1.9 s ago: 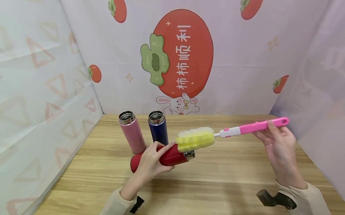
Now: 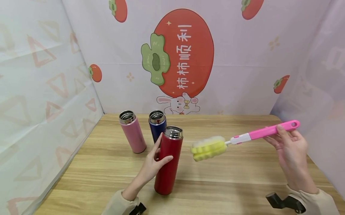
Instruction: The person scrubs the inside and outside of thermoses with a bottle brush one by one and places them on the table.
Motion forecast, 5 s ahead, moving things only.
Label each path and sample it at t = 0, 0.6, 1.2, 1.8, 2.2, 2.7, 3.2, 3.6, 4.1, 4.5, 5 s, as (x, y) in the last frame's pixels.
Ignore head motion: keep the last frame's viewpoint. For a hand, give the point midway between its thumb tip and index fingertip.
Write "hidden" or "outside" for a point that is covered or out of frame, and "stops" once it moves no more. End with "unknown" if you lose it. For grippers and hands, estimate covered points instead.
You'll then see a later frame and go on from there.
red thermos: (169, 161) (171, 162) (175, 162) (176, 159) (175, 154) (176, 153) (177, 153) (177, 155) (177, 160) stops
pink-handled bottle brush with yellow sponge: (244, 138) (239, 139) (226, 124) (223, 131) (221, 142) (219, 152) (218, 158) (220, 147) (224, 128) (226, 121) (230, 117)
left hand: (166, 145) (165, 141) (169, 140) (169, 135) (168, 133) (168, 131) (169, 131) (170, 134) (171, 137) (172, 139) (173, 142)
right hand: (280, 127) (274, 125) (262, 115) (257, 119) (252, 126) (249, 131) (244, 133) (247, 125) (257, 112) (261, 107) (266, 105)

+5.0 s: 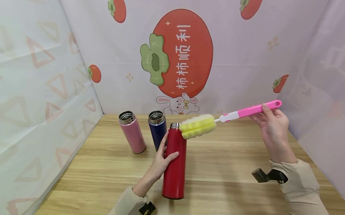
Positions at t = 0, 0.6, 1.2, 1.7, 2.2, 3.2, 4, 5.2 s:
red thermos: (175, 161) (180, 160) (179, 157) (178, 153) (179, 152) (180, 152) (180, 156) (177, 161)
pink-handled bottle brush with yellow sponge: (230, 116) (233, 116) (227, 126) (224, 135) (220, 145) (218, 146) (227, 123) (233, 121)
left hand: (173, 142) (172, 143) (170, 140) (170, 137) (170, 136) (172, 136) (173, 139) (176, 145)
right hand: (265, 105) (268, 104) (260, 109) (254, 114) (246, 120) (244, 120) (261, 111) (269, 111)

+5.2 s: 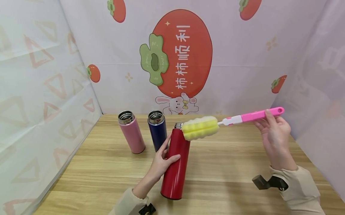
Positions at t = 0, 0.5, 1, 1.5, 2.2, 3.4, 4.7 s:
red thermos: (177, 161) (181, 161) (181, 159) (180, 155) (180, 153) (179, 160) (177, 162)
pink-handled bottle brush with yellow sponge: (232, 121) (233, 119) (229, 125) (223, 140) (216, 155) (226, 126) (236, 116)
right hand: (268, 111) (268, 109) (264, 111) (253, 117) (239, 126) (257, 106) (271, 104)

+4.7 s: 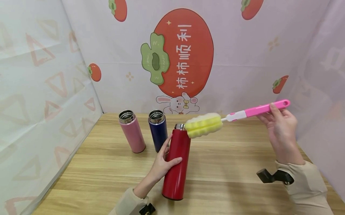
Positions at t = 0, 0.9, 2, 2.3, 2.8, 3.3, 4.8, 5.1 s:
red thermos: (177, 162) (181, 158) (180, 152) (180, 151) (180, 154) (181, 157) (169, 144) (164, 141)
pink-handled bottle brush with yellow sponge: (237, 116) (234, 120) (223, 145) (220, 151) (224, 138) (230, 124) (237, 134) (236, 141)
left hand: (177, 146) (174, 143) (173, 138) (172, 138) (173, 141) (174, 143) (158, 134) (153, 132)
right hand: (272, 104) (269, 105) (249, 119) (244, 123) (252, 113) (263, 103) (271, 120) (268, 127)

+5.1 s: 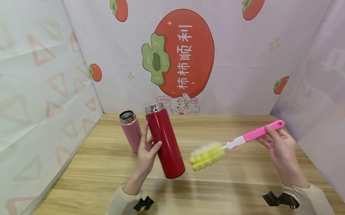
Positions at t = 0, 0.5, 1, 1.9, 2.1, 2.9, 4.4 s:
red thermos: (164, 141) (162, 139) (163, 139) (163, 132) (160, 133) (159, 137) (170, 136)
pink-handled bottle brush with yellow sponge: (236, 142) (230, 151) (226, 149) (207, 156) (210, 156) (226, 146) (231, 157)
left hand: (154, 132) (149, 131) (149, 131) (151, 129) (150, 131) (148, 135) (164, 136)
right hand: (269, 128) (261, 134) (255, 135) (236, 139) (240, 140) (255, 134) (262, 146)

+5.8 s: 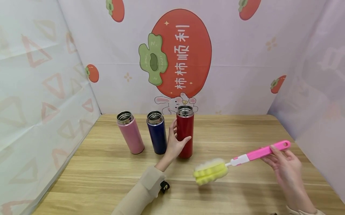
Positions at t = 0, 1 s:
pink-handled bottle brush with yellow sponge: (241, 159) (233, 163)
right hand: (275, 148) (264, 149)

